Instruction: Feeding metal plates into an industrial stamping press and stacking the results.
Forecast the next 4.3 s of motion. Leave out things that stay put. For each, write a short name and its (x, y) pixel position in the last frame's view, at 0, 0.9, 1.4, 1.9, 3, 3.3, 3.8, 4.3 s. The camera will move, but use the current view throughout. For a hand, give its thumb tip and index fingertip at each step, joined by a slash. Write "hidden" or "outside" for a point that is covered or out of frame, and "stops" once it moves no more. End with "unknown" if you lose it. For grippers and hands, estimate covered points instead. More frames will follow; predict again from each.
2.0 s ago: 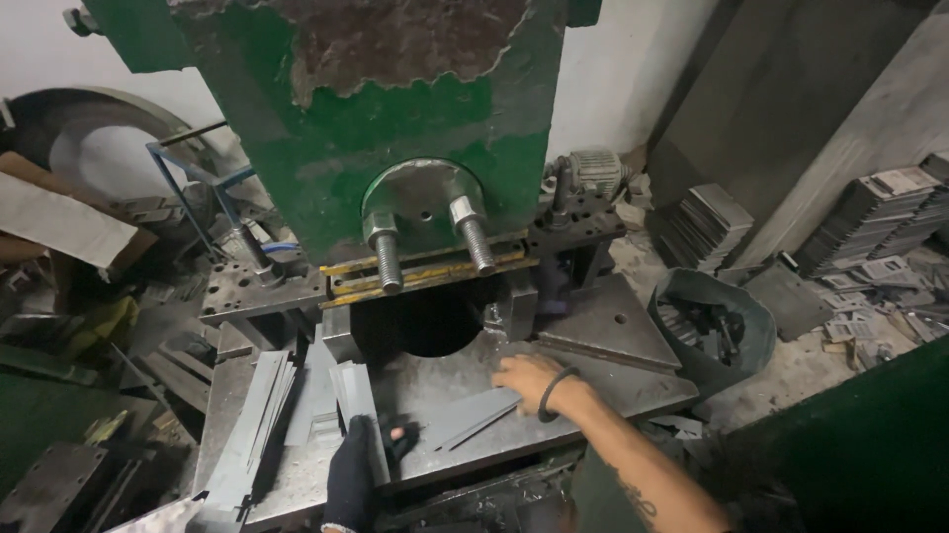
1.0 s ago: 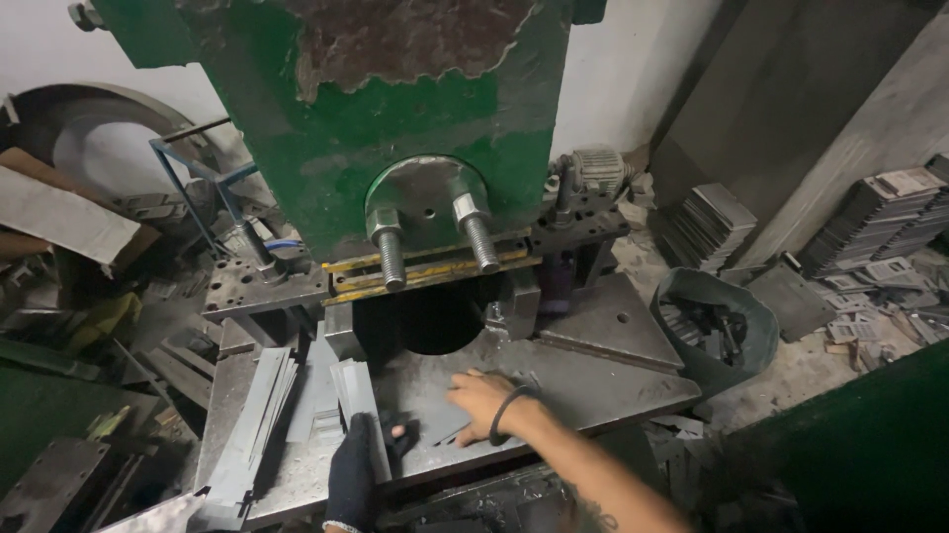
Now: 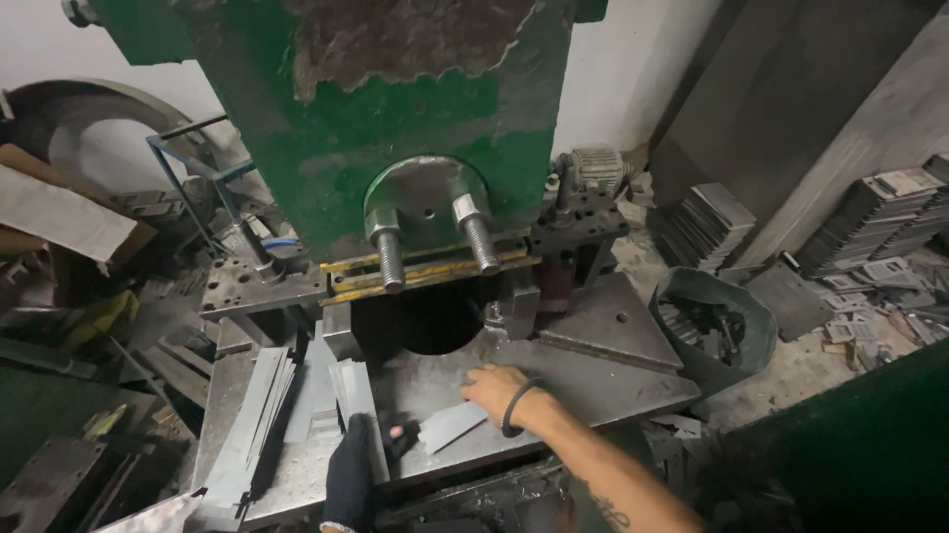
right hand: (497, 407)/(476, 399) (518, 392)/(491, 386) (537, 388)/(513, 378) (489, 436)/(476, 394) (457, 439)/(447, 405) (494, 437)/(469, 394) (508, 418)/(481, 390) (526, 403)/(500, 382)

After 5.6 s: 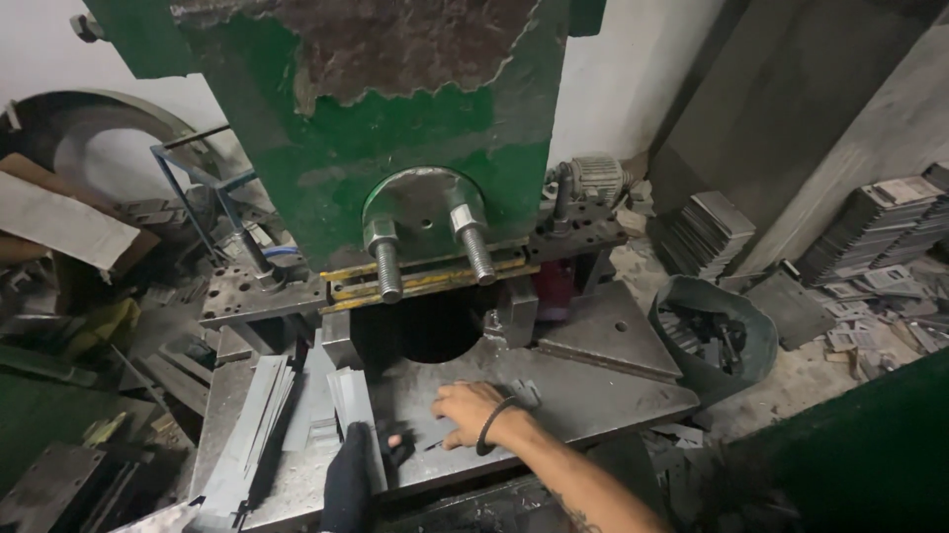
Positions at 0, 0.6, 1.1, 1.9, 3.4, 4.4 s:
grey metal plate: hidden hidden hidden hidden (384, 415) (435, 321)
left hand: (352, 432)/(378, 432) (351, 430)/(377, 434) (355, 424)/(383, 437) (356, 426)/(385, 430) (376, 429)/(390, 437) (373, 435)/(389, 440)
right hand: (449, 445)/(439, 416) (493, 428)/(469, 404) (526, 410)/(499, 386) (465, 449)/(455, 412) (435, 407)/(433, 386) (454, 329)/(461, 324)

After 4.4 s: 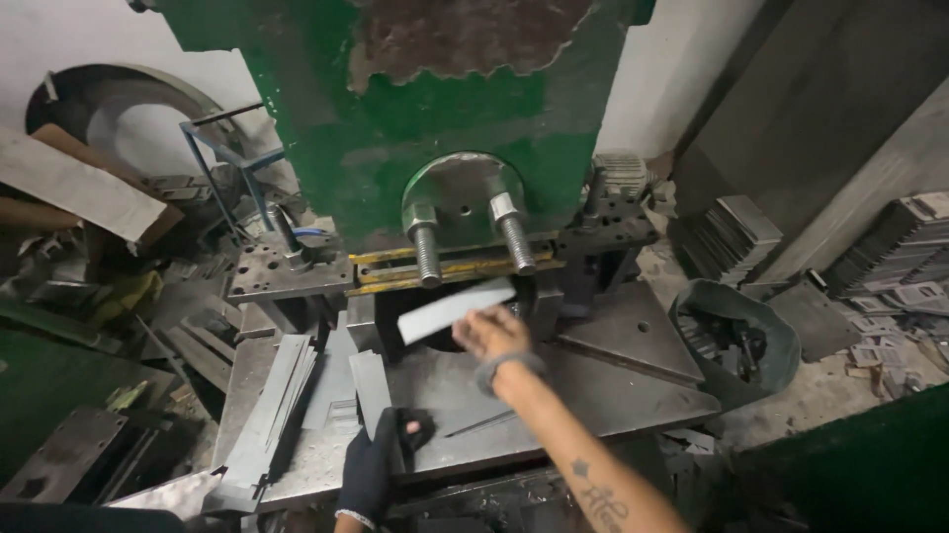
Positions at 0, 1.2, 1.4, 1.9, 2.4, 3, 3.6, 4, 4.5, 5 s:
grey metal plate: (457, 309) (452, 268) (453, 268) (474, 321) (495, 376) (481, 395) stops
grey metal plate: hidden hidden hidden hidden (400, 408) (426, 411) (453, 268) (454, 267) (459, 275) (466, 284)
left hand: (387, 418)/(402, 425) (386, 413)/(407, 417) (383, 410)/(407, 418) (380, 413)/(398, 427) (393, 417)/(398, 423) (415, 428)/(411, 433) (378, 413)/(402, 413) stops
right hand: (473, 318)/(480, 313) (472, 265)/(480, 268) (475, 266)/(483, 269) (476, 277)/(480, 271) (506, 381)/(502, 379) (435, 433)/(434, 427) (470, 270)/(476, 268) (472, 265)/(477, 267) (472, 271)/(474, 271) (484, 290)/(483, 290)

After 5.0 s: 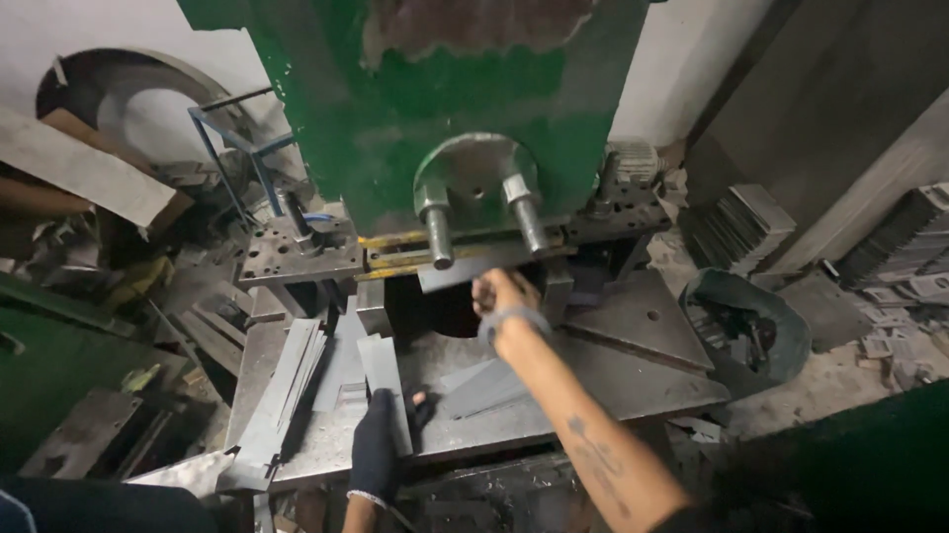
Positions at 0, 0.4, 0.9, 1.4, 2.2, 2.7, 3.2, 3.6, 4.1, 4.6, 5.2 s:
small bunch of grey metal plates: (384, 388) (380, 385) (393, 387) (383, 387) (382, 388) (379, 386) (381, 388) (383, 388) (429, 392) (467, 252) (465, 254)
grey metal plate: (474, 269) (495, 370) (488, 380) (488, 380) (488, 380) (488, 380) (488, 380) hidden hidden hidden hidden
grey metal plate: hidden (408, 390) (430, 391) (465, 255) (466, 255) (464, 252) (467, 258) (490, 370) (488, 382) stops
left hand: (379, 397)/(405, 407) (397, 400)/(404, 406) (406, 404)/(413, 408) (415, 410)/(405, 409) (388, 397)/(421, 404) (384, 404)/(383, 400) (369, 392)/(418, 404) (367, 391)/(417, 416) (412, 399)/(424, 431) (390, 394)/(428, 404) (393, 399)/(419, 408)
right hand: (491, 276)/(490, 276) (505, 377)/(502, 380) (435, 408)/(437, 406) (480, 269)/(481, 267) (480, 256)/(482, 258) (479, 252)/(481, 257) (488, 258)/(476, 253) (503, 376)/(497, 376) (433, 408)/(434, 406) (480, 259)/(482, 255) (482, 260)/(483, 262)

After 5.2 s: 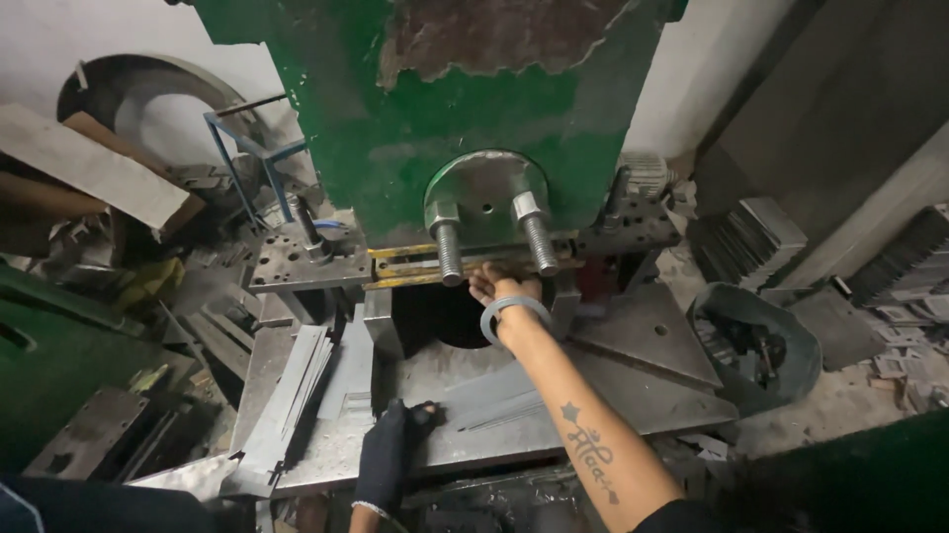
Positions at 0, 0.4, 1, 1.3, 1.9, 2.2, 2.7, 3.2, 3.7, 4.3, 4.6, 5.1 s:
small bunch of grey metal plates: (472, 262) (475, 277) (481, 301) (496, 393) hidden hidden hidden hidden hidden hidden hidden hidden
fanned bunch of grey metal plates: hidden hidden hidden hidden (352, 367) (352, 367) (352, 367) (353, 345) (348, 362) (332, 402) (415, 401) (418, 396)
left hand: (398, 406)/(424, 416) (417, 416)/(413, 413) (435, 420)/(405, 426) (435, 422)/(405, 427) (418, 426)/(406, 415) (425, 427)/(411, 424) (298, 380)/(285, 366) (381, 363)/(362, 380) (359, 398)/(346, 402) (346, 437)/(356, 445) (431, 428)/(434, 429) (443, 419)/(442, 420)
right hand: (488, 269)/(489, 271) (491, 278)/(489, 270) (498, 306)/(492, 306) (509, 399)/(505, 401) (476, 451)/(475, 379) (474, 432)/(477, 386) (474, 434)/(477, 387) (473, 436)/(476, 391) (472, 430)/(476, 380) (459, 418)/(467, 373) (449, 411)/(442, 408) (491, 387)/(493, 379)

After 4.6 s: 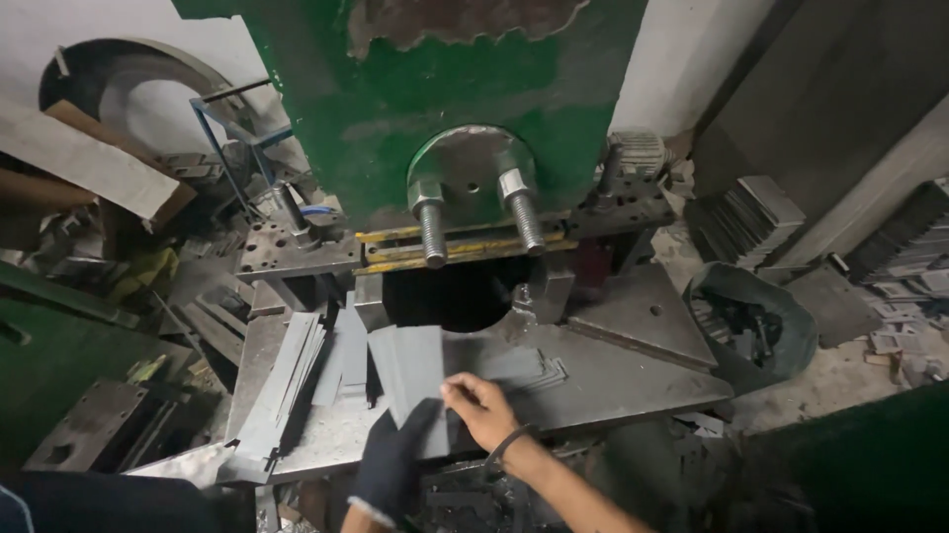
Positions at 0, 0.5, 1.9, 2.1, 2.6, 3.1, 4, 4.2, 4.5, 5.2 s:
grey metal plate: hidden (484, 359) (467, 249) (465, 250) (481, 295) (497, 342) (482, 375) stops
grey metal plate: hidden hidden hidden hidden hidden hidden (487, 294) (470, 251) stops
left hand: (427, 408)/(431, 409) (439, 400)/(439, 401) (438, 403)/(441, 407) (436, 402)/(439, 409) (430, 394)/(432, 402) (418, 393)/(426, 402) (411, 392)/(429, 406) (414, 393)/(430, 406) (414, 392)/(429, 401) (407, 389)/(429, 408)
right hand: (445, 392)/(438, 389) (487, 368)/(489, 361) (481, 250)/(487, 254) (481, 254)/(485, 258) (487, 255)/(498, 252) (509, 351)/(504, 349) (495, 301)/(494, 299) (480, 264)/(482, 263) (475, 248)/(477, 254) (481, 249)/(483, 254)

